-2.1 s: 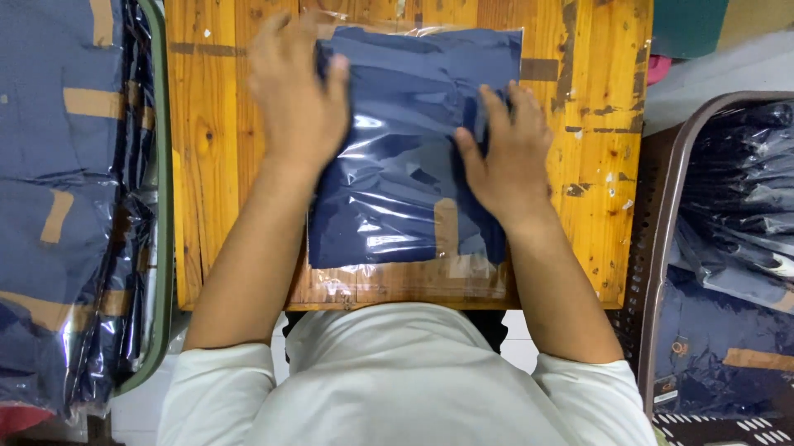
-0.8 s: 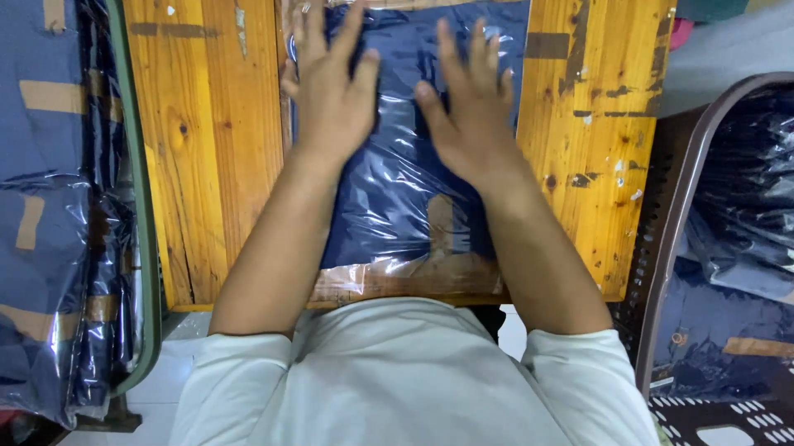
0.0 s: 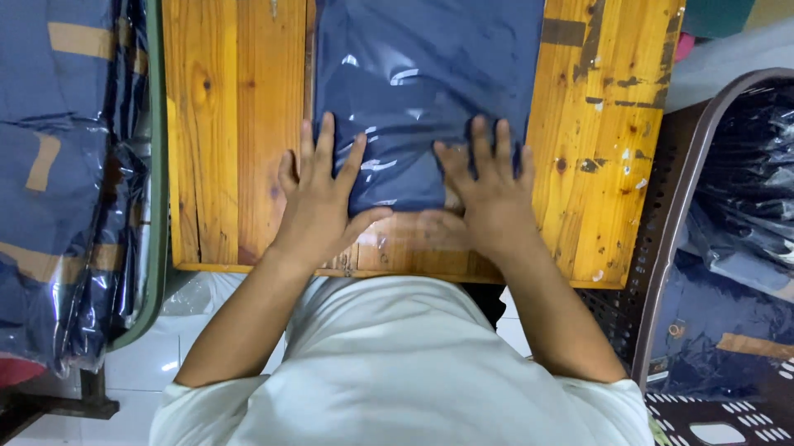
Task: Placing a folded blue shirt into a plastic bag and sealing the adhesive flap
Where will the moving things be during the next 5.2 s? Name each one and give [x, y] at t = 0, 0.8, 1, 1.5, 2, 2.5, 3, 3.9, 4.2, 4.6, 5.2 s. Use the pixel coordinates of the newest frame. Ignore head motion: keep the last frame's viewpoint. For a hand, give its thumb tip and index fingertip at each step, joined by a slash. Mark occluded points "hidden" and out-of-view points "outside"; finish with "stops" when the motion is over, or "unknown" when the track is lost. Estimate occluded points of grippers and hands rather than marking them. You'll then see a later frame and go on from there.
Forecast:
folded blue shirt in clear plastic bag: [424, 93] [419, 91] [418, 86] [417, 88] [417, 90] [419, 86] [420, 83] [422, 84] [423, 77] [418, 76] [413, 75]
left hand: [391, 214]/[366, 141] [378, 210]/[388, 197] [371, 206]/[380, 191] [320, 205]/[317, 185] [319, 208]/[326, 194] [325, 213]/[336, 196] [329, 216]/[335, 196] [399, 205]/[419, 178] [435, 200]/[469, 167] [431, 183]/[463, 155] [333, 192]/[356, 166]
right hand: [423, 216]/[444, 141] [371, 247]/[372, 217] [381, 229]/[382, 204] [351, 232]/[340, 197] [347, 206]/[329, 164] [348, 193]/[334, 141] [345, 164]/[333, 117] [428, 233]/[456, 187] [430, 234]/[457, 190] [447, 224]/[485, 180] [473, 220]/[492, 195]

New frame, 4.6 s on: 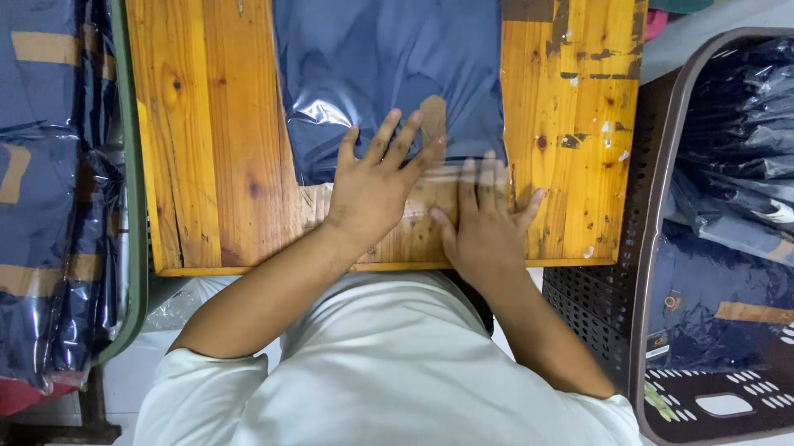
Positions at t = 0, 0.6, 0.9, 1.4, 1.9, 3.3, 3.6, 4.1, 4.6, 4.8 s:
folded blue shirt in clear plastic bag: [390, 62] [384, 60] [384, 60] [382, 61] [384, 62] [383, 52] [383, 74] [365, 82] [357, 84] [357, 86]
left hand: [412, 171]/[441, 139] [314, 186]/[334, 156] [308, 194]/[338, 168] [341, 198]/[332, 158] [363, 181]/[358, 113] [358, 172]/[361, 153] [316, 238]/[296, 195] [305, 236]/[305, 220] [293, 230]/[297, 219] [292, 228]/[297, 217]
right hand: [431, 210]/[466, 164] [457, 204]/[473, 176] [444, 184]/[430, 140] [471, 166]/[459, 125] [483, 199]/[471, 128] [458, 154]/[464, 130] [377, 227]/[367, 223] [310, 232]/[302, 219] [313, 227]/[315, 225] [309, 230]/[312, 228]

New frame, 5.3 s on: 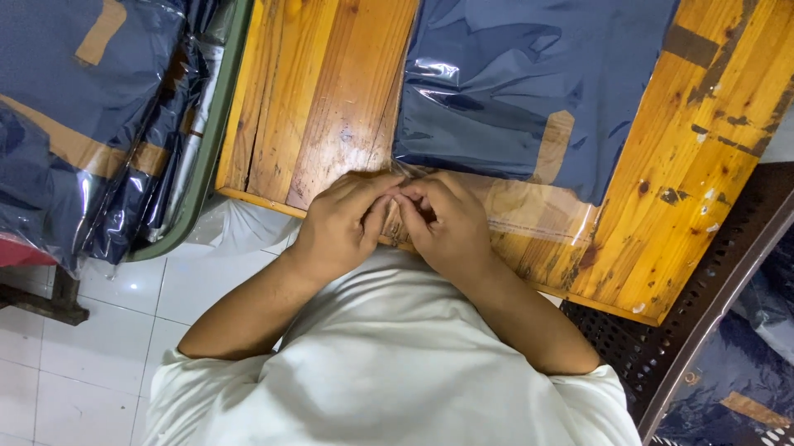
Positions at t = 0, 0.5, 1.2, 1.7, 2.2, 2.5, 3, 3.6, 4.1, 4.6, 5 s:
folded blue shirt in clear plastic bag: [530, 72] [530, 75] [544, 79] [569, 73] [599, 77] [604, 73] [604, 73] [560, 79] [542, 71] [543, 75] [553, 74]
thin clear adhesive backing strip: [489, 221] [491, 221] [501, 206] [668, 207] [707, 254] [681, 291] [673, 186] [747, 223] [702, 191] stops
left hand: [385, 192]/[403, 178] [393, 192]/[409, 187] [394, 184]/[401, 191] [498, 245]/[532, 222] [627, 236]/[623, 236] [750, 272]/[748, 272] [652, 171]/[658, 169] [533, 220]/[579, 154] [488, 181]/[543, 162] [493, 208]/[530, 168] [417, 183]/[438, 176]
right hand: [400, 194]/[405, 193] [404, 199]/[408, 201] [633, 220]/[621, 225] outside/[788, 243] outside [785, 284]/[784, 280] [689, 228]/[752, 213] [694, 230]/[724, 223] [582, 218]/[628, 183] [701, 222]/[717, 217] [586, 217]/[584, 209]

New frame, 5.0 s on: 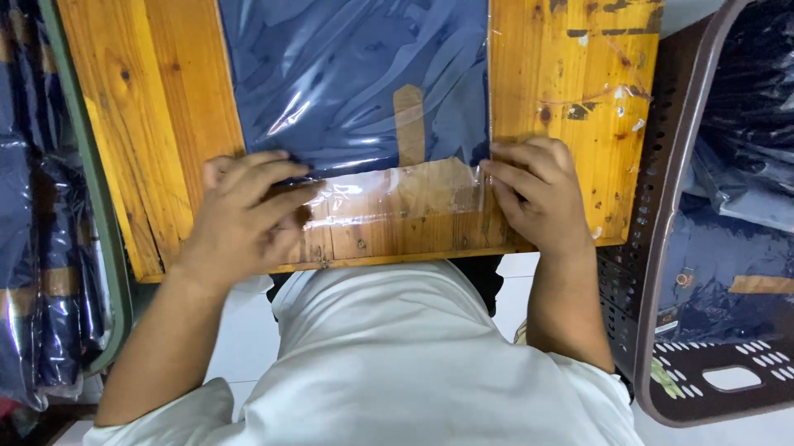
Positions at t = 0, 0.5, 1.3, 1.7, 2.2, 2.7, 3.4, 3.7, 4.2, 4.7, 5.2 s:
folded blue shirt in clear plastic bag: [360, 59] [359, 60] [361, 74] [358, 80] [364, 86] [365, 84] [366, 83] [369, 83] [394, 85] [377, 83] [377, 87]
left hand: [303, 209]/[318, 194] [261, 201]/[277, 203] [275, 210]/[282, 204] [263, 217]/[278, 214] [268, 207]/[274, 207] [255, 175]/[263, 189] [245, 165]/[261, 185] [254, 163]/[257, 180] [222, 160]/[220, 169] [376, 216]/[370, 153] [391, 155]/[370, 86]
right hand: [492, 171]/[483, 165] [485, 172]/[481, 178] [469, 193]/[461, 178] [475, 196]/[469, 195] [479, 185]/[474, 187] [494, 163]/[485, 172] [500, 147]/[486, 162] [497, 140]/[490, 153] [518, 133]/[518, 139] [529, 131]/[533, 138] [394, 195]/[406, 117]

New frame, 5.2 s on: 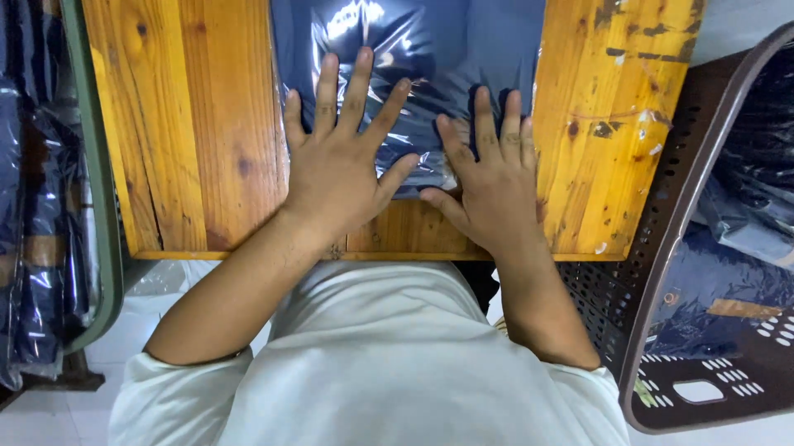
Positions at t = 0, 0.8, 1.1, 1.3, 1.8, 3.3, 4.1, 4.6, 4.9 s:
folded blue shirt in clear plastic bag: [407, 77] [408, 51] stops
left hand: [421, 152]/[409, 77] [429, 65]/outside outside outside outside outside outside stops
right hand: [417, 192]/[440, 114] [472, 57]/outside unknown

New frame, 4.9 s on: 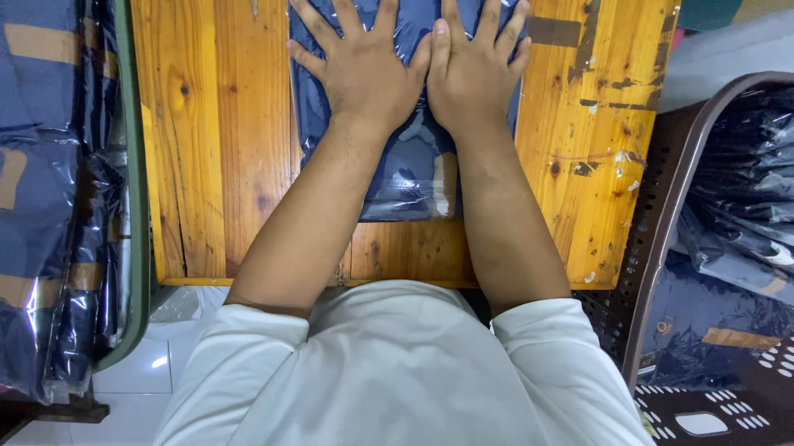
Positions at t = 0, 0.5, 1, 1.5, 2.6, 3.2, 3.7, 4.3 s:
folded blue shirt in clear plastic bag: [404, 105] [404, 105] [408, 107] [393, 83] [311, 136] outside outside outside
left hand: [430, 29]/outside [421, 43]/outside [467, 134]/[432, 67] [339, 188]/[329, 91] [210, 201]/[205, 193] outside outside outside
right hand: [444, 27]/outside [514, 55]/[543, 23] [471, 82]/[478, 64] [450, 150]/[438, 71] [393, 92]/[401, 82] outside outside outside

